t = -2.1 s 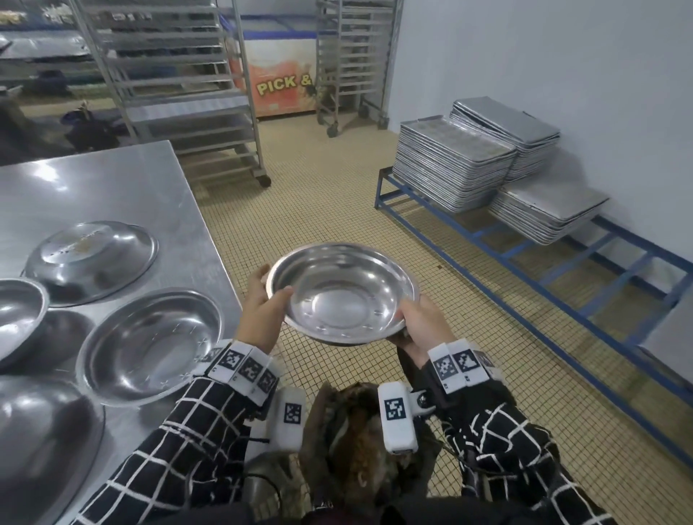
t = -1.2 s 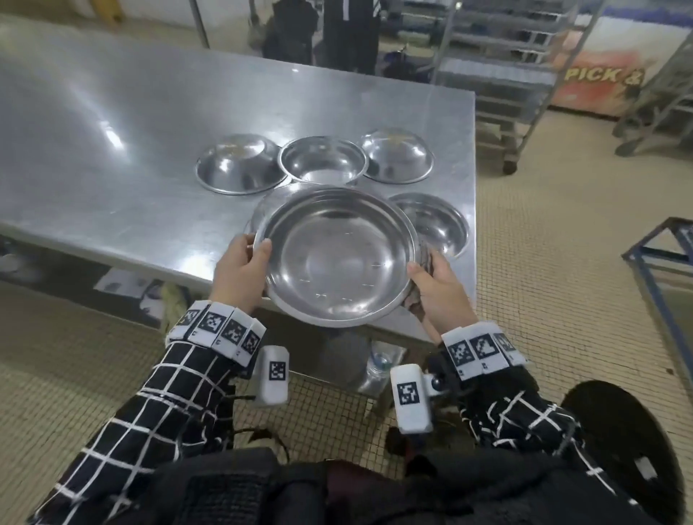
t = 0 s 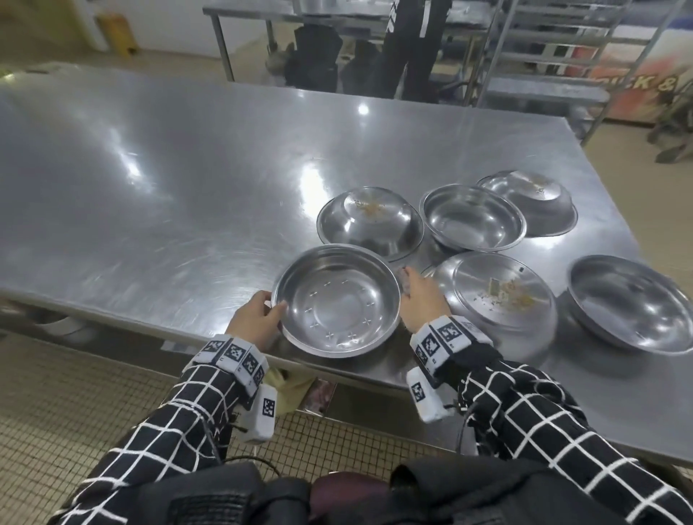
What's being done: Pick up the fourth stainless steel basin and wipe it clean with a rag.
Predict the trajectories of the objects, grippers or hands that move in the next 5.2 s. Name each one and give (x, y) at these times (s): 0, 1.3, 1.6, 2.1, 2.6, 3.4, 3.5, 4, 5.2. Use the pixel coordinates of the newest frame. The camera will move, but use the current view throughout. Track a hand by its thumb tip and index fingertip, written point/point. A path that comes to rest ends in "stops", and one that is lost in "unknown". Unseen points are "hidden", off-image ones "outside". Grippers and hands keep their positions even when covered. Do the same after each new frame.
steel basin with round sticker inside: (370, 223) (349, 216) (343, 206) (349, 178) (441, 202) outside outside outside outside
small gray-brown rag: (404, 281) (383, 192) (382, 184) (402, 160) (522, 195) outside outside outside outside
left hand: (284, 299)/(276, 296) (320, 200)/(309, 219) (306, 186)/(307, 201) (290, 155)/(300, 166) (369, 169)/(380, 180) outside outside outside outside
right hand: (410, 291)/(406, 265) (378, 188)/(384, 176) (381, 177)/(383, 168) (410, 145)/(398, 157) (545, 170)/(517, 202) outside outside outside outside

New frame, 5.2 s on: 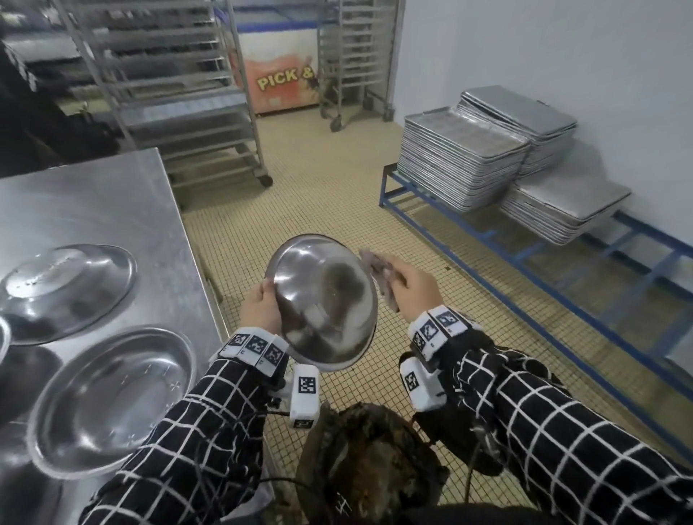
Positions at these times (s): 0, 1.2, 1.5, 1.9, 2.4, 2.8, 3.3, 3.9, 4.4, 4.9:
steel basin with round sticker inside: (323, 302) (340, 272) (354, 276) (341, 283) (349, 295) (371, 318) (374, 306) (371, 320) (377, 350) (374, 344)
small gray-brown rag: (378, 273) (381, 286) (359, 222) (351, 291) (405, 279) (365, 259) (377, 249) (448, 298) (403, 286) (413, 282)
left hand: (268, 279)/(285, 286) (282, 246)/(302, 255) (292, 243)/(312, 250) (276, 255)/(296, 263) (291, 257)/(310, 267) (334, 262)/(347, 280) (332, 253)/(344, 273) (311, 273)/(324, 288) (358, 298)/(354, 313) (340, 280)/(349, 298)
right hand: (381, 271)/(373, 255) (367, 317)/(379, 275) (358, 253)/(361, 217) (348, 324)/(353, 284) (407, 303)/(410, 272) (373, 280)/(372, 260) (374, 274)/(375, 252) (445, 292)/(437, 294) (403, 285)/(400, 279) (407, 304)/(407, 290)

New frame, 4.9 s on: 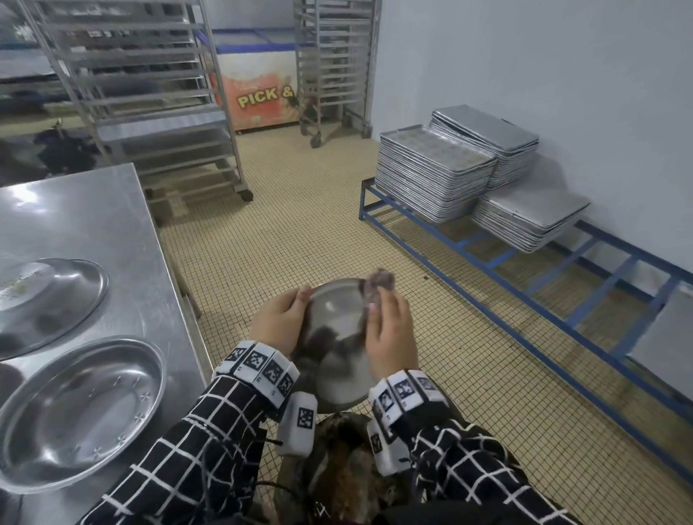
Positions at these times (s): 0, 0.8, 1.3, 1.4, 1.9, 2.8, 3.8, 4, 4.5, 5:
steel basin with round sticker inside: (341, 344) (339, 332) (344, 335) (347, 341) (348, 348) (343, 323) (347, 347) (344, 348) (347, 334) (342, 317)
small gray-brown rag: (378, 285) (383, 284) (416, 307) (410, 299) (344, 290) (328, 285) (385, 291) (377, 272) (396, 288) (351, 257)
left hand: (308, 284)/(317, 301) (313, 286)/(308, 311) (302, 299)/(303, 305) (310, 306)/(311, 300) (318, 297)/(323, 316) (302, 273)/(316, 293) (308, 301)/(312, 312) (307, 299)/(313, 317) (301, 284)/(313, 304) (304, 267)/(314, 286)
right hand: (372, 305)/(374, 293) (378, 292)/(381, 278) (408, 300)/(405, 306) (402, 294)/(401, 299) (334, 305)/(338, 287) (319, 320)/(325, 283) (386, 288)/(382, 298) (384, 274)/(373, 270) (394, 303)/(391, 295) (331, 284)/(340, 259)

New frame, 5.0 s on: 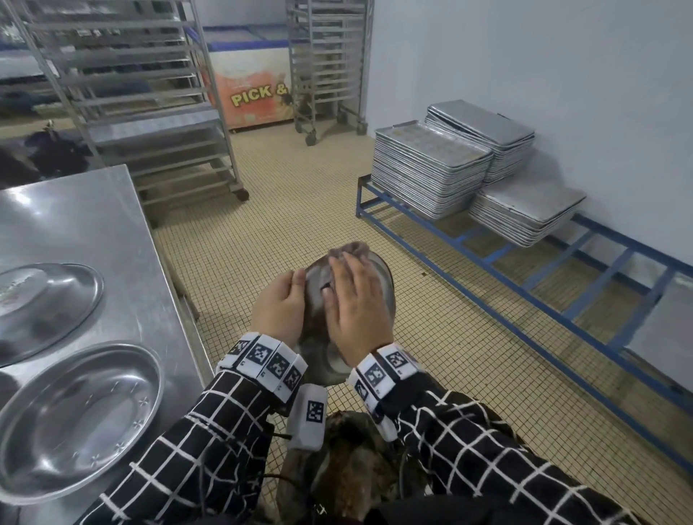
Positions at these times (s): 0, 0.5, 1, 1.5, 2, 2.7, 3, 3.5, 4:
steel basin with round sticker inside: (341, 317) (347, 315) (351, 347) (349, 327) (354, 319) (356, 345) (352, 350) (362, 325) (345, 287)
small gray-brown rag: (349, 257) (413, 338) (382, 283) (409, 309) (374, 260) (410, 291) (373, 291) (413, 337) (410, 345)
left hand: (301, 268)/(311, 287) (280, 281)/(292, 291) (314, 295)/(324, 307) (294, 281)/(307, 291) (310, 268)/(325, 283) (315, 299)/(319, 292) (326, 302)/(332, 312) (311, 284)/(325, 317) (300, 308)/(299, 311)
right hand: (329, 285)/(337, 259) (417, 303)/(404, 313) (380, 277)/(377, 280) (413, 310)/(405, 304) (369, 276)/(379, 252) (403, 289)/(400, 293) (376, 298)/(374, 285) (435, 299)/(404, 316) (398, 308)/(398, 314)

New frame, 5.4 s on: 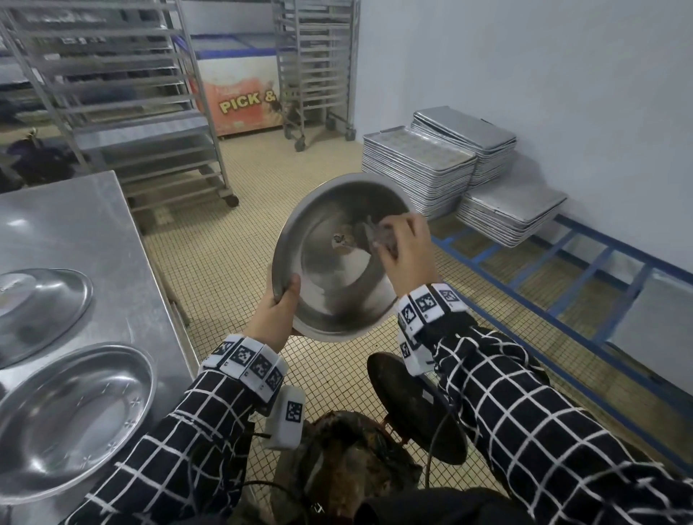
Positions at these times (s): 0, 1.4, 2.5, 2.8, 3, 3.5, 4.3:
steel basin with round sticker inside: (344, 257) (332, 245) (320, 250) (322, 261) (334, 253) (328, 250) (330, 266)
small gray-brown rag: (376, 235) (337, 296) (395, 301) (363, 279) (303, 296) (306, 298) (410, 259)
left hand: (297, 275)/(304, 279) (280, 255)/(275, 248) (292, 294)/(289, 294) (285, 275)/(291, 285) (278, 254)/(294, 269) (277, 255)/(290, 262) (275, 262)/(267, 253)
right hand: (378, 249)/(382, 227) (346, 316)/(340, 294) (387, 289)/(385, 296) (349, 294)/(354, 290) (284, 341)/(286, 296) (297, 322)/(292, 292) (395, 256)/(401, 261)

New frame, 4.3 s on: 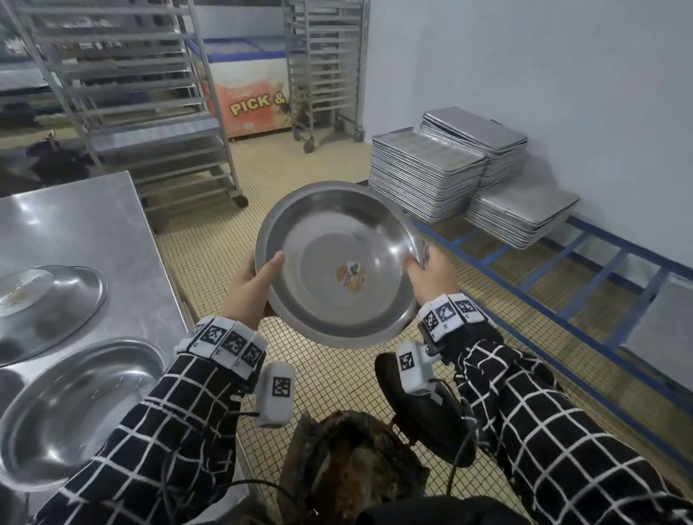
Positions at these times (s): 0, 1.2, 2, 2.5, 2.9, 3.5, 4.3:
steel basin with round sticker inside: (340, 264) (332, 258) (330, 280) (332, 264) (300, 242) (324, 268) (332, 299)
small gray-brown rag: (420, 258) (338, 299) (401, 256) (414, 282) (383, 293) (339, 308) (388, 261)
left hand: (287, 258)/(278, 250) (280, 250)/(293, 260) (278, 264)/(290, 275) (288, 285)/(267, 271) (279, 288)/(279, 287) (274, 263)/(287, 272) (281, 281)/(292, 297)
right hand: (405, 254)/(411, 260) (338, 325)/(340, 292) (390, 272)/(405, 253) (393, 288)/(395, 291) (380, 283)/(373, 293) (338, 336)/(339, 303) (385, 280)/(396, 251)

